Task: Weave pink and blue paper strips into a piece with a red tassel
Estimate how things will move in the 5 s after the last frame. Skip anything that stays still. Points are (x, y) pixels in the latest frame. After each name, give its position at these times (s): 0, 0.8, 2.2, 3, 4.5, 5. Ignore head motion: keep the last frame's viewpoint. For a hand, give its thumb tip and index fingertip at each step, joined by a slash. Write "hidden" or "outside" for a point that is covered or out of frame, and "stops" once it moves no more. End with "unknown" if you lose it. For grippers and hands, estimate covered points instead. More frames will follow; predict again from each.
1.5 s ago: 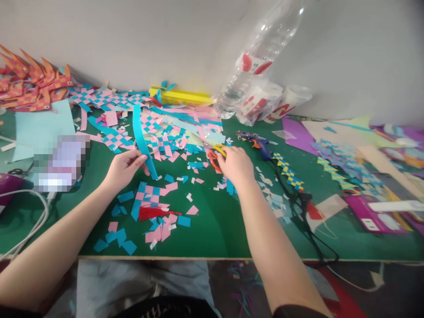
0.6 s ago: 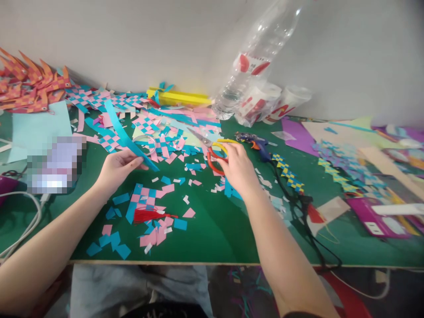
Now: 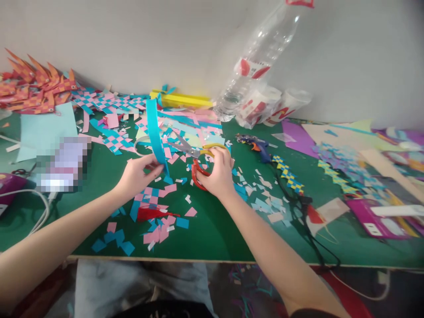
blue paper strip: (157, 144) (137, 137) (131, 136) (133, 136) (142, 138) (142, 139)
scissors with red and yellow handles: (194, 153) (179, 150) (175, 148) (174, 147) (172, 149) (172, 152)
left hand: (161, 166)/(159, 169) (153, 142)/(149, 143) (151, 141)/(148, 143) (150, 141)/(147, 144) (155, 143)/(152, 147) (158, 147)/(157, 146)
right hand: (196, 167)/(207, 150) (183, 160)/(192, 143) (181, 160)/(187, 144) (183, 157)/(186, 147) (178, 160)/(181, 149) (177, 163)/(181, 151)

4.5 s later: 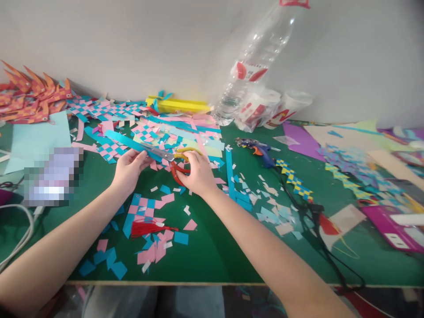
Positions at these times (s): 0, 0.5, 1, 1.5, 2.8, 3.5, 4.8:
left hand: (149, 151)/(147, 156) (153, 155)/(152, 154) (150, 151)/(148, 160) (156, 154)/(154, 162) (143, 149)/(143, 156) (148, 152)/(145, 160) (142, 148)/(141, 157)

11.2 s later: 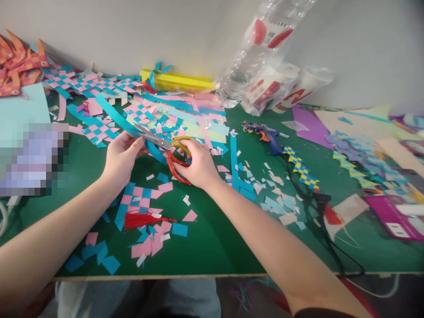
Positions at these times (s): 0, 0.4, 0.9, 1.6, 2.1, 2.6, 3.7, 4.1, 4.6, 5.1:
scissors with red and yellow handles: (165, 144) (165, 144) (165, 145) (165, 145) (165, 146) (164, 146) (165, 147) (164, 148) (165, 146) (178, 132)
left hand: (145, 138)/(145, 136) (146, 138)/(145, 137) (146, 137)/(145, 137) (145, 138)/(145, 136) (144, 138)/(144, 138) (145, 139)/(144, 138) (139, 136)/(142, 140) (136, 136)/(138, 143) (137, 133)/(139, 140) (142, 136)/(141, 144)
right hand: (171, 161)/(174, 146) (171, 162)/(175, 147) (170, 162)/(174, 147) (170, 162)/(174, 148) (171, 162)/(175, 149) (171, 162)/(173, 149) (172, 163)/(174, 149) (172, 163)/(173, 150) (171, 163)/(176, 146) (180, 153)/(189, 138)

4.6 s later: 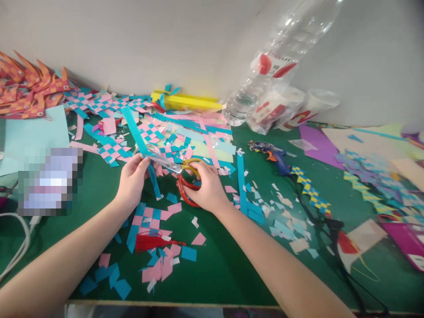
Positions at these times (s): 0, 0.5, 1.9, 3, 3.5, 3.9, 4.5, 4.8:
blue paper strip: (144, 150) (150, 156) (174, 177) (171, 174) (174, 173) (174, 179) stops
scissors with red and yellow handles: (177, 168) (188, 154) (184, 161) stops
left hand: (152, 157)/(152, 163) (156, 160)/(154, 166) (175, 179)/(170, 186) (176, 179)/(168, 179) (172, 175)/(171, 176) (179, 184)/(173, 187) (179, 181)/(174, 183) (178, 179)/(176, 177)
right hand: (181, 183)/(186, 167) (190, 173)/(198, 158) (189, 178)/(188, 184) (180, 192)/(171, 189) (182, 188)/(191, 197) (182, 188)/(192, 198) (178, 190)/(186, 197) (180, 187)/(181, 182)

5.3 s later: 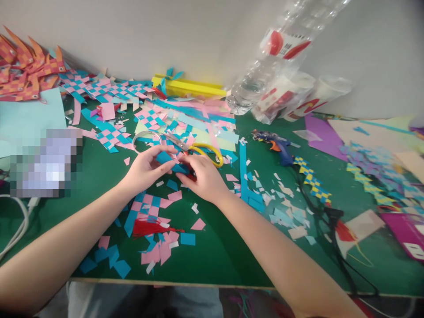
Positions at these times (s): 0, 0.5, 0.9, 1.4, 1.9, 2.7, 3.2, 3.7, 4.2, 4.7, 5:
blue paper strip: (173, 163) (175, 164) (174, 161) (157, 145) (148, 141) (157, 163) (162, 168) stops
scissors with red and yellow handles: (185, 147) (185, 147) (185, 147) (185, 147) (185, 147) (185, 147) (185, 147) (184, 147) (185, 146) (197, 140) (198, 141)
left hand: (176, 162)/(175, 153) (176, 167)/(179, 154) (171, 158)/(170, 149) (145, 141)/(149, 139) (143, 145)/(150, 138) (148, 153)/(158, 155) (154, 161)/(167, 168) (151, 161)/(165, 169) (151, 161)/(164, 168) (150, 160)/(164, 166) (148, 157)/(160, 163)
right hand: (178, 174)/(177, 162) (180, 173)/(177, 165) (184, 167)/(182, 161) (190, 162)/(187, 158) (190, 162)/(186, 159) (190, 162)/(186, 162) (188, 164)/(188, 168) (192, 163)/(194, 162) (192, 161)/(193, 164) (195, 159)/(193, 158) (160, 211)/(157, 197)

